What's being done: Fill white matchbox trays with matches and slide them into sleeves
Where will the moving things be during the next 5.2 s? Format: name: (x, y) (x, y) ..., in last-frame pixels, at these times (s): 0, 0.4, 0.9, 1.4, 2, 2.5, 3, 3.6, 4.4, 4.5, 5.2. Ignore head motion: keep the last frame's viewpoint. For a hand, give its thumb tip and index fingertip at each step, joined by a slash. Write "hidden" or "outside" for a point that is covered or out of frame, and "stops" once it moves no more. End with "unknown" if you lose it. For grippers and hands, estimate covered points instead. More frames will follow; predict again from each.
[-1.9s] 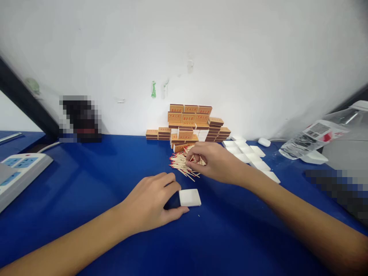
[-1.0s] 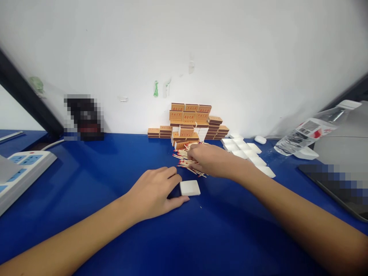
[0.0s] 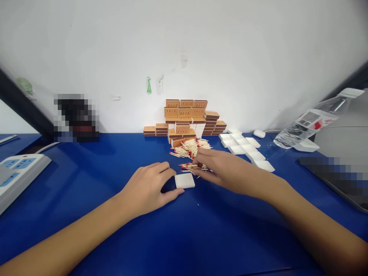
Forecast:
bunch of red-tipped matches: (189, 166) (185, 183) (186, 182) (183, 183) (182, 182) (181, 184) (182, 186) stops
right hand: (194, 170)/(199, 173) (193, 182)/(192, 180) (197, 182)/(199, 184) (196, 178)/(194, 184) (195, 183)/(197, 187) (192, 183)/(193, 187) (182, 192)/(188, 188) (187, 185)/(189, 191) (191, 179)/(194, 182) (191, 179)/(196, 183) (180, 198)/(186, 194)

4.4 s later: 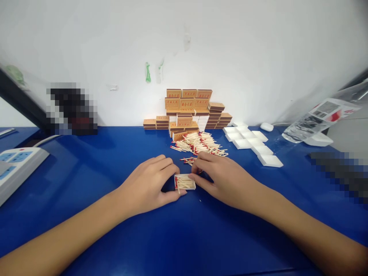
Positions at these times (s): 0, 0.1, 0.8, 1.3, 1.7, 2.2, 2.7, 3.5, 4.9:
white matchbox tray: (185, 182) (185, 182) (185, 182) (184, 181) (184, 181) (184, 184) (185, 186) (185, 177) (184, 174)
bunch of red-tipped matches: (185, 182) (185, 183) (184, 183) (182, 182) (184, 182) (183, 184) (184, 187) (184, 177) (184, 175)
left hand: (184, 190)/(177, 180) (183, 190)/(177, 180) (183, 190)/(176, 180) (183, 188)/(176, 180) (183, 190)/(175, 179) (183, 191)/(178, 182) (177, 194)/(178, 185) (177, 182)/(178, 173) (176, 181)/(176, 176)
right hand: (193, 173)/(196, 177) (193, 174)/(198, 178) (180, 194)/(186, 189) (189, 179)/(191, 184) (191, 174)/(190, 177) (189, 182)/(189, 184) (184, 194)/(183, 197) (194, 177)/(191, 179) (200, 164)/(205, 167)

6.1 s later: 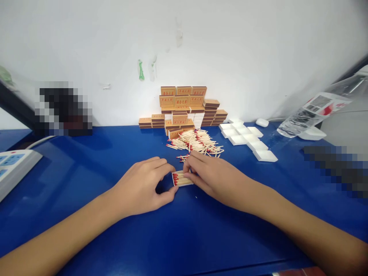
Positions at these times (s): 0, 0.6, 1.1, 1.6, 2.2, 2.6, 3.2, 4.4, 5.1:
small bunch of red-tipped matches: (187, 158) (187, 158) (187, 158) (192, 158) (198, 154) (183, 174) stops
right hand: (188, 172)/(189, 175) (189, 180)/(193, 185) (187, 180)/(193, 184) (197, 160)/(200, 161) (202, 153)/(205, 157) (185, 178)/(186, 177) (193, 173)/(196, 177) (190, 175)/(187, 176) (186, 178)/(191, 182)

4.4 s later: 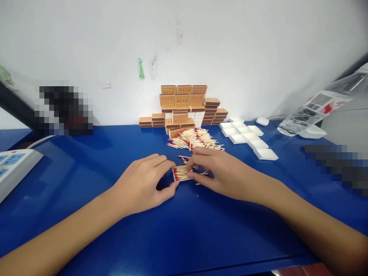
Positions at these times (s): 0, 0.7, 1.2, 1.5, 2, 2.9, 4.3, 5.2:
red-tipped match: hidden hidden hidden hidden hidden (200, 185) (191, 153) (187, 167)
left hand: (176, 180)/(175, 172) (177, 181)/(175, 174) (177, 181)/(172, 181) (177, 181)/(176, 174) (178, 181)/(178, 172) (174, 177)/(174, 170) (175, 175)/(177, 167) (176, 178)/(178, 170)
right hand: (191, 173)/(189, 174) (187, 176)/(192, 180) (189, 178)/(176, 181) (194, 172)/(182, 174) (187, 175)/(193, 177) (206, 184)/(211, 187) (193, 157)/(194, 161) (192, 164)/(193, 168)

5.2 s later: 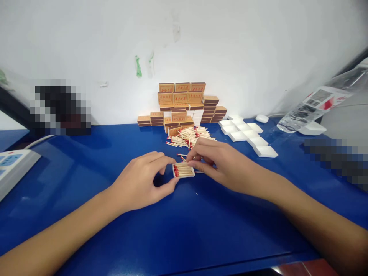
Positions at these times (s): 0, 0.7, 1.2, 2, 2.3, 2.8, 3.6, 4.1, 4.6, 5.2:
white matchbox tray: (183, 170) (185, 172) (176, 161) (180, 156) (175, 151) (173, 148) (185, 171) (186, 174) stops
few red-tipped matches: hidden hidden (190, 161) (190, 161) (190, 161) (185, 159) (186, 167) (186, 172) stops
left hand: (174, 177)/(177, 168) (176, 177)/(178, 168) (168, 169)/(168, 159) (175, 164)/(174, 156) (169, 159)/(170, 148) (168, 156)/(167, 146) (179, 177)/(182, 167) (180, 181)/(180, 173) stops
right hand: (190, 162)/(191, 166) (188, 164)/(190, 168) (197, 159)/(198, 163) (192, 153)/(193, 157) (193, 149)/(195, 153) (189, 161)/(194, 165) (190, 169)/(194, 172) (190, 167)/(185, 169) (191, 169)/(189, 172) (191, 170)/(188, 174)

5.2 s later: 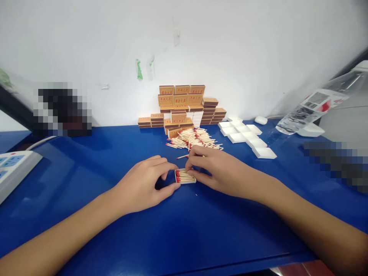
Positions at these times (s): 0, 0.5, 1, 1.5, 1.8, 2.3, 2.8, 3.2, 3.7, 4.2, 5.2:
red-tipped match: (183, 156) (183, 156) (183, 156) (183, 156) (183, 156) (183, 156) (185, 156) (186, 161) (191, 164) (189, 161) (183, 169)
right hand: (191, 171)/(188, 175) (189, 175)/(185, 178) (192, 166)/(186, 168) (188, 179)/(188, 182) (186, 175)/(189, 177) (190, 159)/(187, 161) (188, 153)/(190, 158) (190, 159)/(193, 163) (193, 161)/(195, 164) (194, 161)/(194, 165) (192, 166)/(186, 169)

